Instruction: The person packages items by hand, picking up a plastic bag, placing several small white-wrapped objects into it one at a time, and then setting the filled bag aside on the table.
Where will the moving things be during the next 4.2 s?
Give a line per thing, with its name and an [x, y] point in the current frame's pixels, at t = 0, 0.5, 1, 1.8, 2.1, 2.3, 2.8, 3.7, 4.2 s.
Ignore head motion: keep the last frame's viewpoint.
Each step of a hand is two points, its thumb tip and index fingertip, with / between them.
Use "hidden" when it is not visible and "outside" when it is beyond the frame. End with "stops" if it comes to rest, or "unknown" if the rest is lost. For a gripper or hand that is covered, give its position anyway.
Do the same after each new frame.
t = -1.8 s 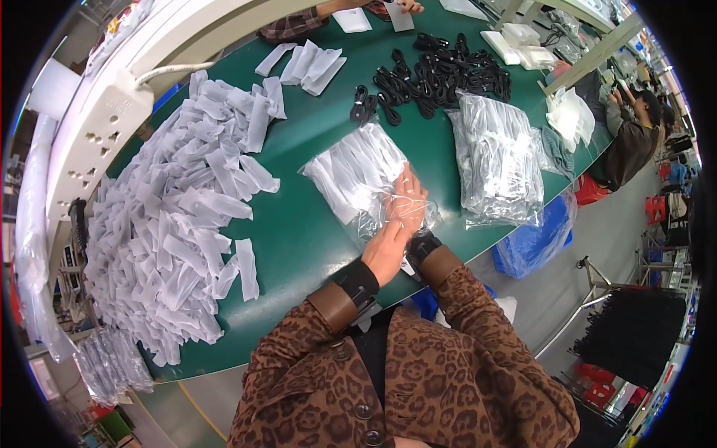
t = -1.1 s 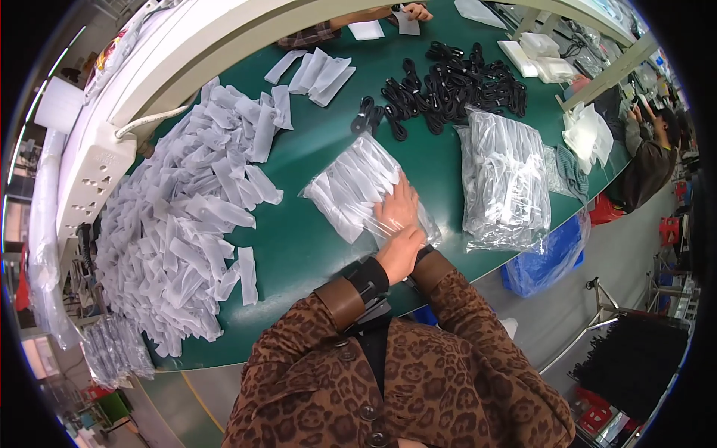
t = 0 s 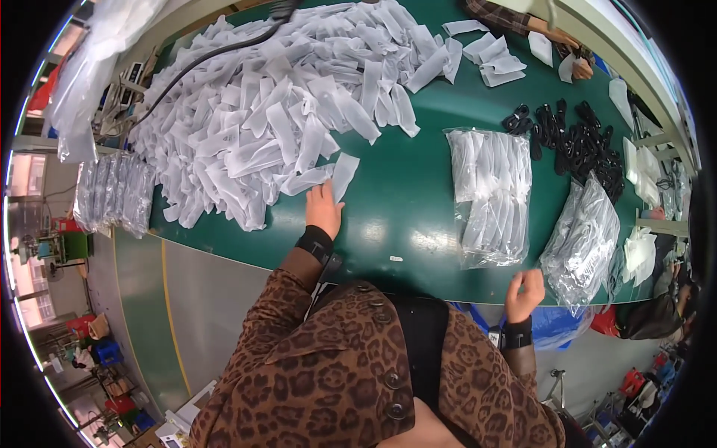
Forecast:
white-wrapped packet: [344, 176] [336, 208] [315, 223] [357, 238] [360, 235] [363, 243] stops
white-wrapped packet: [307, 179] [307, 179] [316, 177] [353, 196] [366, 223] [368, 225] [370, 232] hidden hidden
white-wrapped packet: hidden hidden hidden hidden hidden [316, 146] [341, 170] [374, 177] [374, 177]
left hand: [338, 202]/[330, 185] [334, 217]/[332, 200] [314, 236]/[310, 227] [344, 241]/[345, 231] [343, 233]/[347, 222] [344, 239]/[349, 229] [349, 246]/[355, 224] [352, 250]/[357, 222] [352, 250]/[358, 229]
right hand: [514, 273]/[512, 269] [357, 200]/[346, 190] [315, 187]/[302, 175] [370, 193]/[369, 196] [368, 206]/[368, 204] [339, 158]/[324, 148] [370, 174]/[367, 171] [384, 232]/[385, 225] [387, 234]/[386, 229]

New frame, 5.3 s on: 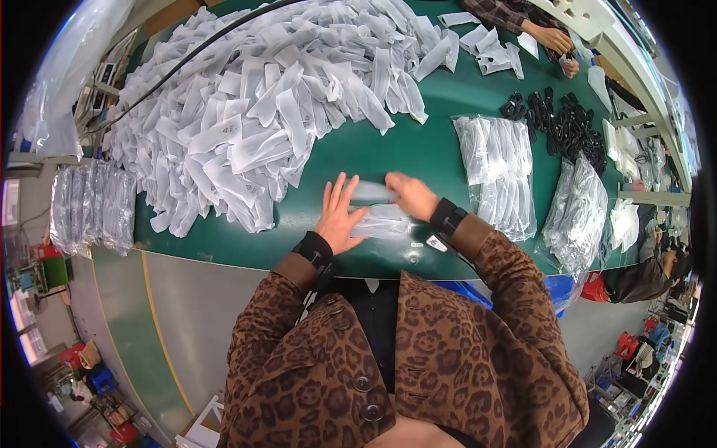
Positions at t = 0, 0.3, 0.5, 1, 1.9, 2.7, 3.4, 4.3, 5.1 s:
white-wrapped packet: [373, 110] [368, 107] [364, 121] [359, 158] hidden hidden hidden hidden hidden
bunch of white-wrapped packets: [379, 222] [381, 221] [382, 223] [380, 217] [379, 193] [384, 192] [391, 199] [414, 237] [488, 219]
left hand: [361, 234]/[364, 208] [364, 241]/[368, 212] [366, 243]/[370, 208] [366, 236]/[365, 199] [370, 224]/[365, 187] [382, 217]/[368, 194] [392, 201]/[390, 170] [411, 212]/[414, 208] [472, 215]/[469, 216]
right hand: [393, 196]/[387, 186] [392, 137]/[379, 124] [370, 154]/[355, 139] [386, 167]/[379, 160] [406, 209]/[410, 203] [383, 232]/[400, 219] [382, 231]/[416, 199] [409, 258]/[424, 225] [488, 237]/[481, 219]

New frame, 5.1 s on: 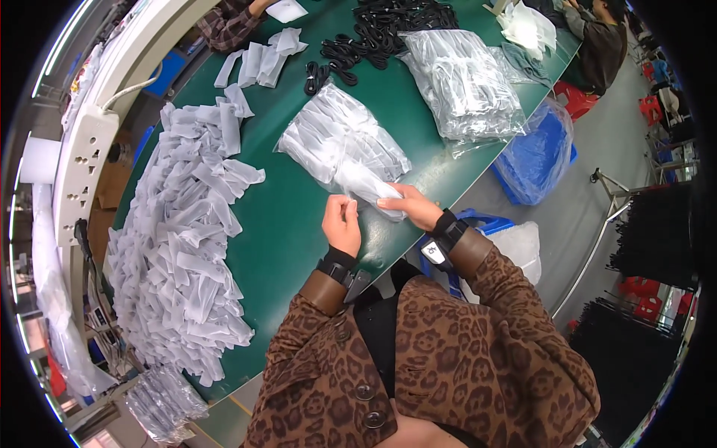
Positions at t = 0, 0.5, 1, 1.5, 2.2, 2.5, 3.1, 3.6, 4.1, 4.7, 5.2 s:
bunch of white-wrapped packets: [371, 188] [351, 178] [357, 175] hidden hidden hidden hidden hidden hidden hidden hidden
white-wrapped packet: hidden hidden hidden [255, 174] [287, 219] [304, 234] [309, 259] [296, 286] [301, 287] stops
white-wrapped packet: hidden hidden hidden hidden [244, 276] [244, 276] [244, 276] [250, 273] [263, 273] [281, 294] hidden
white-wrapped packet: hidden hidden hidden hidden [245, 233] [247, 236] [247, 236] [247, 236] [247, 236] [247, 236] [260, 276]
left hand: [353, 202]/[351, 205] [366, 213]/[363, 215] [377, 214]/[372, 211] [252, 177]/[240, 167] [288, 245]/[270, 235] [310, 279]/[289, 263] [318, 255]/[303, 247] [294, 297]/[284, 291] [300, 302]/[295, 296] [298, 298]/[294, 293] [298, 297]/[286, 284]
right hand: [381, 204]/[371, 191] [350, 202]/[356, 167] [364, 193]/[370, 160] [401, 214]/[393, 208] [309, 222]/[306, 216] [296, 219]/[298, 217] [287, 254]/[288, 249] [264, 257]/[261, 253] [253, 272]/[255, 262] [300, 279]/[295, 266] [284, 260]/[280, 250]

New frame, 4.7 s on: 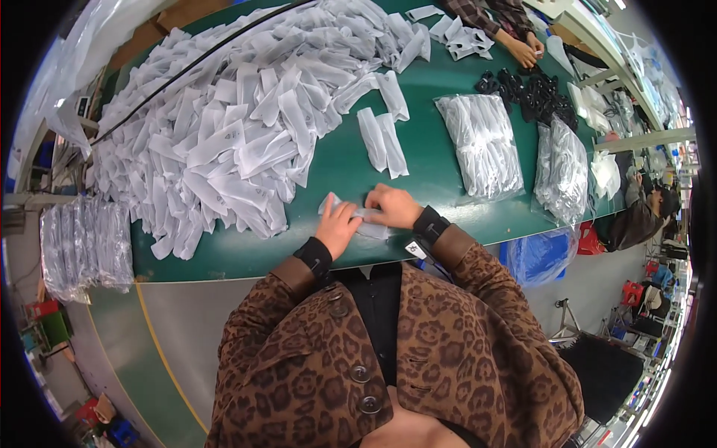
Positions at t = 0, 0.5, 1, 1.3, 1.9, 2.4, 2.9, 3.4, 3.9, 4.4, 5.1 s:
white-wrapped packet: [367, 230] [372, 223] [387, 220] [386, 225] [395, 224] hidden hidden hidden hidden hidden hidden
white-wrapped packet: [372, 139] [348, 180] hidden hidden hidden hidden hidden hidden hidden hidden hidden
white-wrapped packet: [392, 146] [392, 146] [370, 162] [380, 191] [390, 192] hidden hidden hidden hidden hidden hidden
white-wrapped packet: [393, 95] [393, 95] [393, 95] [395, 95] [380, 143] [385, 143] [374, 180] hidden hidden hidden hidden
bunch of white-wrapped packets: hidden hidden [387, 214] [383, 211] [391, 211] [400, 211] [383, 209] [381, 208] [377, 200] [491, 236] [492, 169]
left hand: [354, 226]/[356, 219] [357, 225]/[363, 206] [371, 227]/[381, 200] [373, 233]/[380, 203] [385, 235]/[385, 198] [380, 235]/[387, 194] [378, 229]/[387, 193] [381, 230]/[384, 192] [356, 225]/[376, 183] [460, 230]/[473, 194] [495, 201]/[494, 200]
right hand: [370, 211]/[375, 197] [368, 184]/[374, 174] [384, 182]/[387, 168] [401, 133]/[398, 123] [382, 137]/[385, 131] [393, 156]/[397, 143] [375, 184]/[374, 170] [391, 233]/[389, 185] [389, 219]/[385, 182] [488, 261]/[509, 235] [481, 176]/[511, 156]

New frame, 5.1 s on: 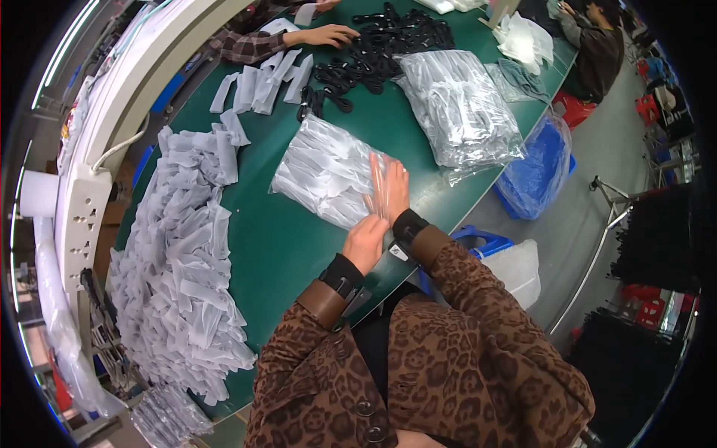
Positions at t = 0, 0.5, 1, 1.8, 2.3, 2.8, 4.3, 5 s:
white-wrapped packet: hidden hidden hidden [282, 261] [293, 299] [308, 296] [316, 301] [317, 304]
white-wrapped packet: hidden hidden hidden [260, 253] [265, 250] [297, 266] [296, 295] hidden
white-wrapped packet: hidden hidden hidden hidden hidden hidden [254, 244] [280, 250]
left hand: [382, 227]/[379, 229] [395, 219]/[393, 216] [233, 229]/[213, 217] [284, 267]/[276, 263] [280, 311]/[269, 301] [309, 309]/[303, 299] [318, 313]/[306, 297] [323, 315]/[303, 293]
right hand: [368, 198]/[375, 156] [377, 196]/[392, 167] [439, 182]/[441, 162] [299, 254]/[287, 243] [273, 239]/[276, 233] [297, 267]/[296, 254] [290, 268]/[286, 262] [263, 250]/[261, 247]

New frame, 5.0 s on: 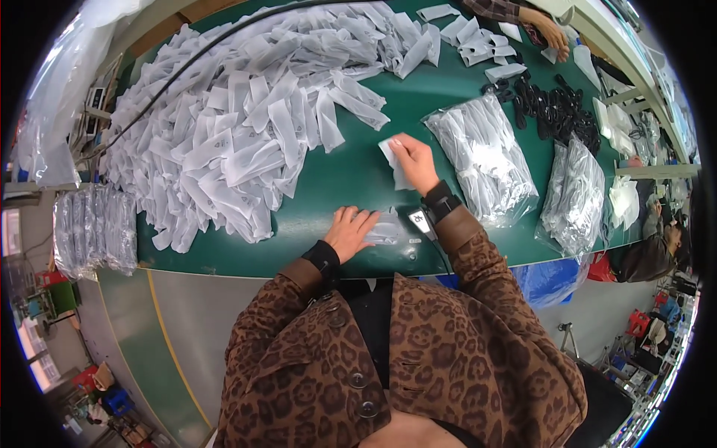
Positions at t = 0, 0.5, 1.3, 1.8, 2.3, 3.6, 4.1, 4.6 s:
clear plastic bag of white packets: [482, 158] [482, 158] [482, 158] [482, 158] [482, 158] [478, 150] [475, 153] [465, 150]
white-wrapped packet: [398, 162] [369, 189] hidden hidden hidden hidden hidden hidden
white-wrapped packet: [361, 110] [361, 110] [366, 175] hidden hidden hidden hidden hidden
bunch of white-wrapped packets: [375, 227] [381, 227] [376, 220] [379, 214] [393, 227] [476, 183] [473, 184] hidden
left hand: [369, 245]/[378, 214] [374, 241]/[381, 214] [366, 237]/[377, 200] [362, 233]/[380, 198] [378, 238]/[397, 205] [487, 213]/[487, 211] [469, 216]/[469, 214] [466, 212]/[466, 209]
right hand: [389, 149]/[387, 145] [384, 197]/[386, 187] [387, 186]/[390, 173] [377, 235]/[386, 196] [394, 243]/[402, 207] [469, 203]/[487, 180] [463, 208]/[480, 178] [460, 216]/[468, 203]

